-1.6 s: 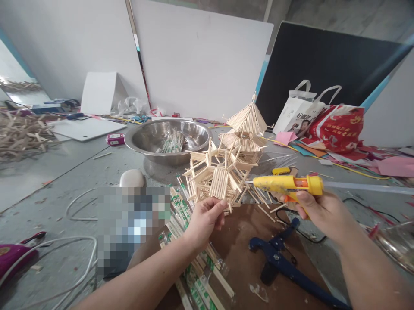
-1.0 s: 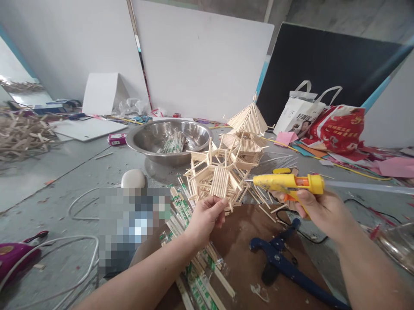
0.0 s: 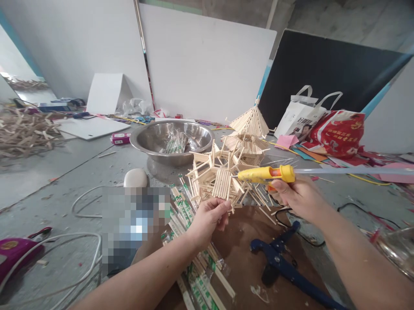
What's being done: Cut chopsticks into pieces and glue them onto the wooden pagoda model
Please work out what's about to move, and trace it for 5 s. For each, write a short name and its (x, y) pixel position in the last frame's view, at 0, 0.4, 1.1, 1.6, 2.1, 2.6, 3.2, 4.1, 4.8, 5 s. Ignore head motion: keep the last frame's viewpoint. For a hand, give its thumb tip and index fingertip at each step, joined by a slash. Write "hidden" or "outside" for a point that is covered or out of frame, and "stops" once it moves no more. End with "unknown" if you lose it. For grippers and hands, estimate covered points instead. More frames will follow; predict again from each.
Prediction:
yellow hot glue gun: (268, 176) (281, 181) (290, 188) (290, 188) (291, 188) (274, 170) (247, 162) stops
short wooden chopstick piece: (229, 187) (229, 190) (229, 191) (231, 192) (251, 219) (211, 179) (214, 181) stops
left hand: (230, 201)/(226, 212) (235, 213)/(231, 221) (234, 206)/(235, 205) (235, 206)/(231, 214) (256, 235)/(246, 242) (211, 194)/(209, 208) stops
right hand: (272, 183)/(269, 189) (287, 187)/(288, 201) (297, 195)/(302, 215) (297, 195)/(303, 215) (299, 196)/(304, 217) (279, 175)/(285, 193) (250, 167)/(258, 177) (247, 167)/(252, 173) (250, 168)/(253, 173) (251, 169)/(253, 172)

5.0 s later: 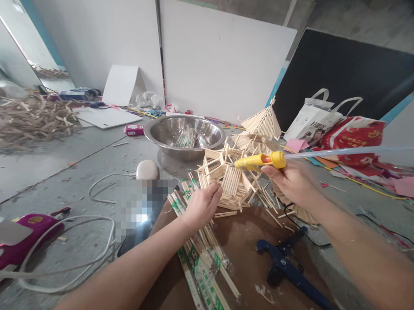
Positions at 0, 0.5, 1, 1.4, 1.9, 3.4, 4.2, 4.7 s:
yellow hot glue gun: (260, 162) (258, 162) (259, 162) (275, 164) (262, 177) (249, 175) (265, 174) (289, 178)
left hand: (221, 189)/(215, 202) (222, 189)/(215, 203) (223, 189)/(216, 204) (220, 189)/(217, 206) (221, 189)/(218, 203) (220, 189)/(216, 203) (223, 189)/(224, 201) (218, 187)/(221, 199)
right hand: (265, 168)/(265, 171) (262, 168)/(264, 175) (263, 169)/(267, 177) (278, 172)/(281, 183) (267, 186)/(265, 189) (251, 184)/(259, 184) (268, 183)/(274, 192) unknown

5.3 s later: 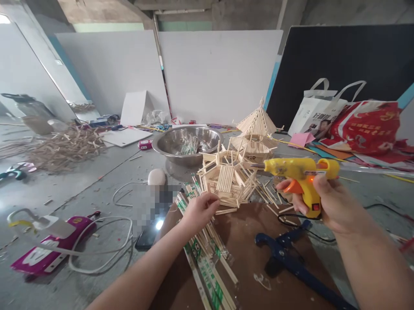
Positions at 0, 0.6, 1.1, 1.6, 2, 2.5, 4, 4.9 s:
yellow hot glue gun: (302, 175) (300, 177) (294, 177) (270, 165) (251, 162) (243, 159) (247, 158) (231, 171)
short wooden chopstick piece: hidden hidden hidden (219, 190) (213, 182) (215, 177) stops
left hand: (218, 203)/(220, 204) (222, 217)/(221, 219) (223, 214)/(222, 219) (214, 199)/(215, 205) (211, 193)/(213, 197) (214, 187)/(215, 201) stops
right hand: (316, 178)/(289, 180) (305, 182)/(286, 182) (299, 183)/(284, 184) (270, 175)/(266, 179) (248, 171)/(252, 176) (242, 165)/(252, 175) (245, 164)/(250, 170) (229, 179)/(238, 178)

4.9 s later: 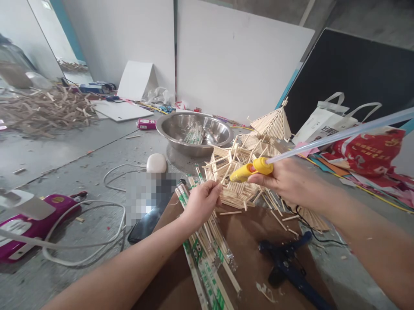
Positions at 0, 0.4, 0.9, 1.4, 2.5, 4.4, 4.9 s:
yellow hot glue gun: (251, 171) (251, 170) (275, 165) (272, 160) (268, 161) hidden hidden
left hand: (222, 186)/(220, 200) (222, 186)/(220, 201) (227, 185)/(224, 199) (229, 185)/(225, 199) (231, 186)/(227, 196) (225, 217)/(222, 217) (222, 215)/(223, 219)
right hand: (251, 179)/(255, 179) (252, 179)/(258, 180) (275, 171)/(276, 182) (272, 166)/(272, 176) (267, 166)/(266, 171) unknown

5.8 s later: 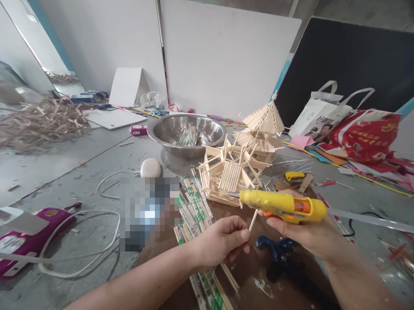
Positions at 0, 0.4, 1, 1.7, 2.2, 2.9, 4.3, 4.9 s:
yellow hot glue gun: (283, 207) (282, 201) (280, 194) (253, 161) (251, 161) (251, 161) (241, 171) (259, 164)
short wooden chopstick piece: (253, 221) (258, 227) (251, 216) (215, 175) (215, 175) (215, 175) (215, 175) (221, 174)
left hand: (254, 234)/(246, 239) (257, 242)/(248, 247) (250, 229)/(240, 238) (212, 187)/(208, 200) (212, 189)/(209, 200) (212, 188)/(209, 200) (212, 190)/(210, 199) (219, 187)/(212, 199)
right hand: (270, 219)/(269, 210) (267, 213)/(266, 204) (267, 206)/(267, 197) (250, 170)/(250, 164) (249, 169)/(251, 165) (249, 171)/(251, 164) (239, 182)/(243, 177) (255, 171)/(251, 168)

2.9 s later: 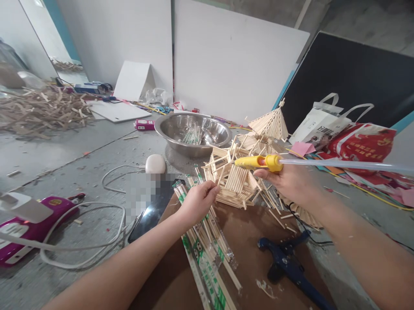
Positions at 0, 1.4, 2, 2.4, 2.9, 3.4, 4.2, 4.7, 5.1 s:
yellow hot glue gun: (259, 164) (250, 172) (268, 166) (263, 160) (260, 161) (262, 162) (356, 197) (391, 201) (345, 199)
left hand: (218, 187)/(215, 199) (219, 189)/(215, 198) (225, 186)/(218, 198) (228, 185)/(219, 196) (228, 186)/(221, 198) (228, 187)/(224, 197) (243, 245)/(242, 245) (242, 241)/(234, 245) (239, 242)/(235, 243)
right hand: (257, 172)/(258, 166) (249, 182)/(251, 179) (265, 172)/(259, 170) (261, 167)/(258, 168) (258, 169)/(255, 166) (258, 168)/(259, 170) (363, 206)/(341, 198) (403, 213)/(372, 203) (352, 208)/(338, 211)

